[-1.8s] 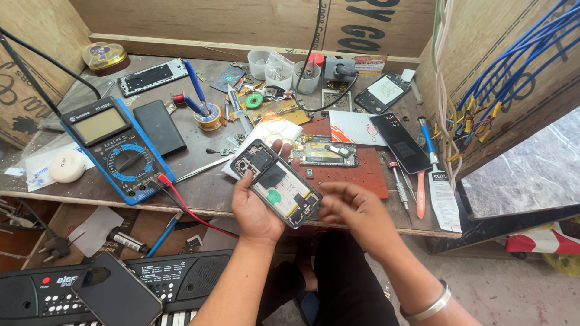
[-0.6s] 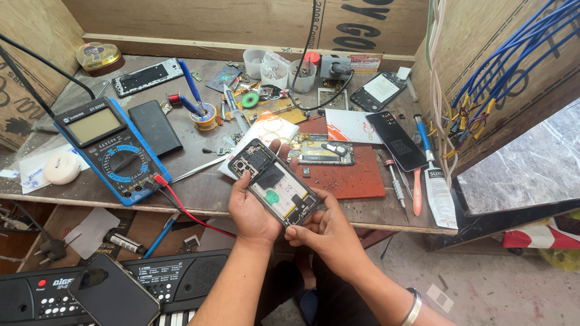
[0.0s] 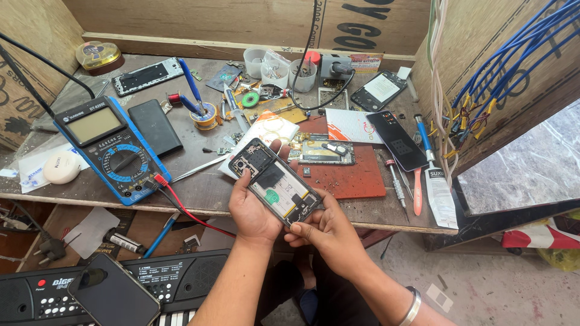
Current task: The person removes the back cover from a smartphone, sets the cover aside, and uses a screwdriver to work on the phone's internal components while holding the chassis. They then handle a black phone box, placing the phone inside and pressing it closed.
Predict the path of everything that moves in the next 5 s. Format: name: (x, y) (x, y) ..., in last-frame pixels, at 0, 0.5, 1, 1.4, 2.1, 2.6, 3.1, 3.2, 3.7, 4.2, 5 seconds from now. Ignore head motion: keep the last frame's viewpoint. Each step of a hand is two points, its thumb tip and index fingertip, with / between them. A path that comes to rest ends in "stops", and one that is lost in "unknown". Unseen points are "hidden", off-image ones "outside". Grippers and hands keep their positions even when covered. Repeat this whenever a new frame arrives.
smartphone with exposed back: (275, 183) (275, 184) (278, 186) (287, 189) (290, 192) (294, 195) (298, 198) (298, 197) (298, 198) (303, 197) (321, 194)
left hand: (246, 169)/(265, 142) (247, 168)/(267, 143) (252, 166)/(276, 142) (262, 164)/(289, 144) (268, 169)/(295, 149) (274, 167)/(301, 153) (279, 168)/(304, 161) (279, 170)/(305, 160) (280, 167)/(304, 155) (267, 162)/(302, 159) (282, 168)/(312, 167)
right hand: (296, 225)/(303, 193) (320, 204)/(307, 197) (320, 203)/(313, 209) (319, 199)/(311, 199) (315, 192)/(310, 190) (312, 175)/(308, 173) (309, 153)/(308, 150) (310, 150)/(307, 152) (315, 150)/(311, 155) (322, 179)/(321, 172) (344, 171)/(324, 177)

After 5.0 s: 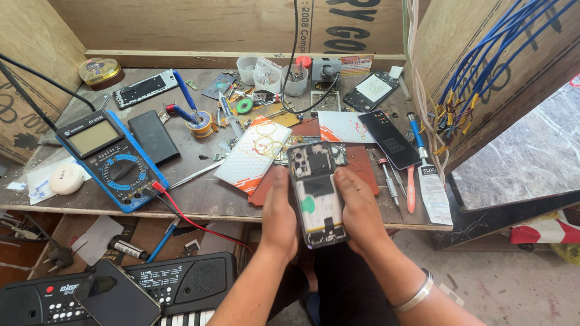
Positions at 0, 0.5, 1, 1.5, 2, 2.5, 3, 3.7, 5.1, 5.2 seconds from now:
smartphone with exposed back: (317, 195) (318, 186) (306, 179) (300, 178) (305, 179) (307, 183) (299, 179) (286, 167) (299, 172) (298, 173)
left hand: (278, 171)/(308, 169) (291, 185)/(314, 183) (281, 179)/(304, 179) (275, 176)/(294, 165) (281, 178)/(304, 180) (282, 181)/(304, 187) (273, 179)/(294, 172) (282, 183)/(290, 177) (307, 202)/(302, 179) (306, 203)/(300, 181)
right hand: (339, 172)/(320, 178) (343, 163)/(320, 166) (332, 175)/(309, 180) (334, 183)/(311, 182) (336, 179)/(314, 179) (336, 179)/(314, 180) (332, 190)/(308, 192) (328, 197)/(320, 187) (323, 204)/(331, 175) (322, 208)/(335, 168)

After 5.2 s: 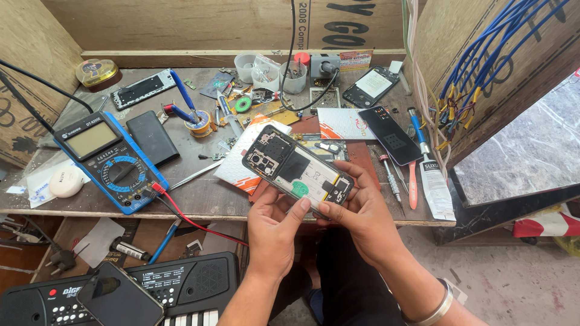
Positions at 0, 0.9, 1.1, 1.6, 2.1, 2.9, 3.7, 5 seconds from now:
smartphone with exposed back: (298, 171) (250, 200) (254, 200) (267, 204) (267, 212) (292, 229) (265, 201) (257, 219)
thin yellow rubber band: hidden hidden (285, 148) (278, 173) (289, 187) (303, 207) (273, 187) hidden
left hand: (307, 201)/(300, 179) (246, 190)/(238, 174) (253, 189)/(242, 172) (265, 195)/(259, 172) (259, 201)/(261, 185) (297, 221)/(281, 184) (257, 200)/(237, 175) (248, 204)/(251, 190)
right hand: (324, 206)/(335, 166) (288, 149)/(293, 145) (285, 146)/(294, 145) (283, 176)/(289, 178) (309, 168)/(304, 177) (301, 218)/(285, 178) (300, 226)/(303, 194) (275, 160)/(281, 158)

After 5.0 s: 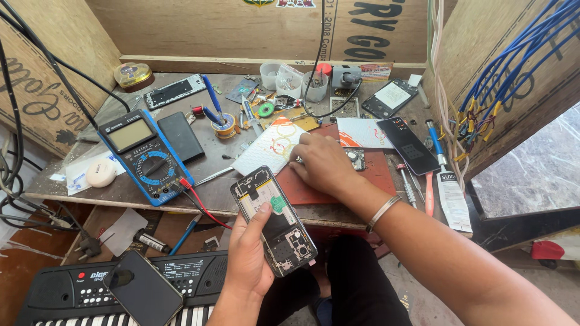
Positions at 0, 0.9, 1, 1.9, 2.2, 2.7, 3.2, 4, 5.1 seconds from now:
smartphone with exposed back: (274, 220) (274, 227) (275, 232) (294, 226) (271, 218) (269, 221) (271, 223) (305, 264) (306, 263)
thin yellow rubber band: (294, 159) (312, 196) (316, 196) (311, 222) (283, 208) hidden hidden hidden hidden
thin yellow rubber band: hidden hidden hidden hidden hidden (282, 145) (285, 182) (316, 229) (317, 227)
left hand: (265, 205)/(268, 191) (263, 209)/(276, 205) (264, 213)/(278, 208) (290, 212)/(291, 199) (257, 205)/(261, 192) (241, 209)/(267, 186) (256, 210)/(268, 185) (308, 249)/(318, 223) (310, 250)/(319, 229)
right hand: (292, 165)/(297, 163) (356, 178)/(355, 188) (377, 168)/(371, 165) (311, 258)/(302, 219) (319, 202)/(324, 192) (286, 157)/(284, 154) (295, 182)/(293, 186) (330, 213)/(306, 222) (336, 194)/(340, 188)

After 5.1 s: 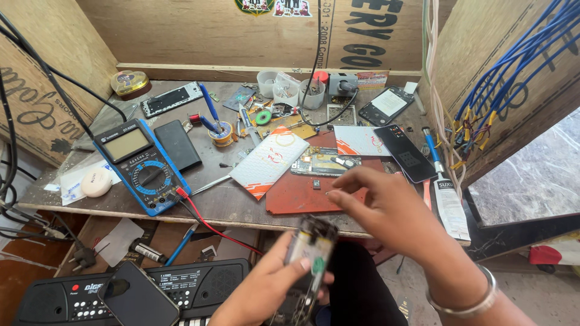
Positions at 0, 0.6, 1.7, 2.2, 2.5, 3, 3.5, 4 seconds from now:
smartphone with exposed back: (304, 272) (300, 225) (257, 216) (269, 221) (269, 231) (300, 244) (304, 245) (320, 260)
thin yellow rubber band: (285, 139) (285, 139) (284, 137) (290, 191) (324, 211) (310, 240) (328, 244) (329, 258)
left hand: (308, 259)/(317, 237) (210, 240)/(263, 211) (253, 229)/(259, 190) (264, 231)/(279, 206) (263, 244)/(265, 201) (291, 254)/(306, 228) (296, 253)/(309, 230) (294, 282)/(311, 255)
right hand: (334, 202)/(337, 196) (325, 215)/(316, 194) (286, 144)/(289, 140) (296, 192)/(295, 199) (374, 156)/(347, 164) (367, 242)/(335, 246) (419, 249)/(391, 266) (370, 266)/(322, 233)

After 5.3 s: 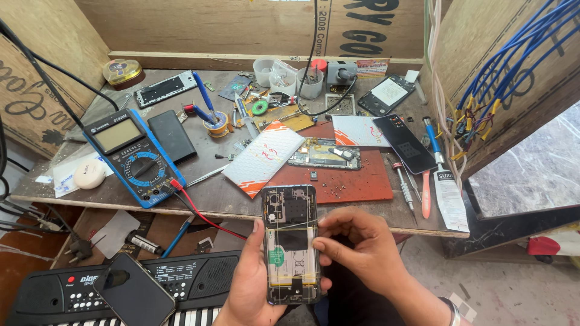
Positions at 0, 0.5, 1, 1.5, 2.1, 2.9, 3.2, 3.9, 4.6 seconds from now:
smartphone with exposed back: (291, 245) (292, 241) (298, 238) (284, 215) (280, 194) (275, 165) (285, 183) (301, 180) (304, 181)
thin yellow rubber band: (293, 284) (293, 280) (298, 275) (289, 250) (284, 229) (300, 216) (306, 211) (309, 211) (311, 212)
thin yellow rubber band: (292, 227) (292, 231) (298, 227) (283, 204) (279, 183) (280, 179) (280, 177) (299, 174) (303, 175)
left hand: (254, 219)/(312, 225) (261, 226)/(313, 226) (264, 229)/(303, 210) (256, 212)/(300, 193) (253, 192)/(292, 173) (281, 180)/(277, 158) (297, 184)/(268, 165) (285, 188)/(280, 159) (287, 188)/(283, 159)
right hand: (321, 243)/(324, 224) (322, 242)/(323, 233) (327, 234)/(330, 222) (372, 189)/(374, 186) (366, 187)/(366, 182) (362, 193)/(362, 189) (333, 199)/(340, 174) (314, 189)/(321, 171) (312, 192)/(324, 175)

